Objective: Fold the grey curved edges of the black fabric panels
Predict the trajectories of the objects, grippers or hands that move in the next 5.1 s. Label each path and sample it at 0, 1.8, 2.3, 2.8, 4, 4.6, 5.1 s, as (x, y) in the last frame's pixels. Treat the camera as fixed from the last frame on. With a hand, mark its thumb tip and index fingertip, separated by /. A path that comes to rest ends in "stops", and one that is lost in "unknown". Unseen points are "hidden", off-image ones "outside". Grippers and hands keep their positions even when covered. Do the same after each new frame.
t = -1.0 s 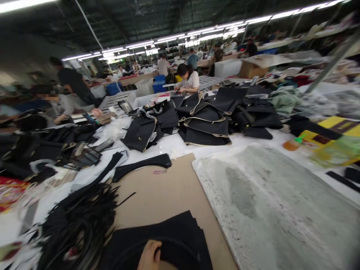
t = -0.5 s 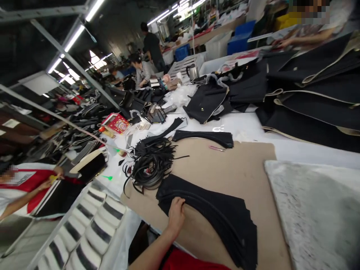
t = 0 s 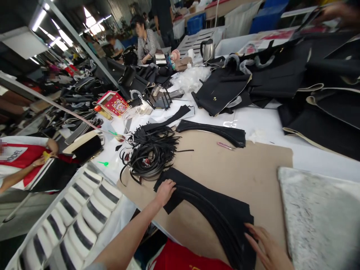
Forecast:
black fabric panel with curved grey edge: (207, 198) (226, 135) (228, 137) (230, 139) (219, 166) stops
left hand: (175, 188)/(177, 186) (203, 183)/(207, 185) unknown

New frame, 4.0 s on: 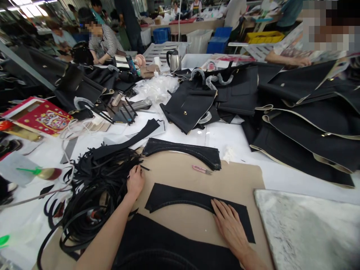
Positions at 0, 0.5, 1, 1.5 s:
left hand: (142, 172)/(142, 166) (163, 209)/(165, 199) (159, 209)/(161, 197) (156, 220)/(159, 207)
right hand: (217, 214)/(210, 201) (217, 220)/(214, 205) (219, 223)/(215, 207) (217, 226)/(214, 210)

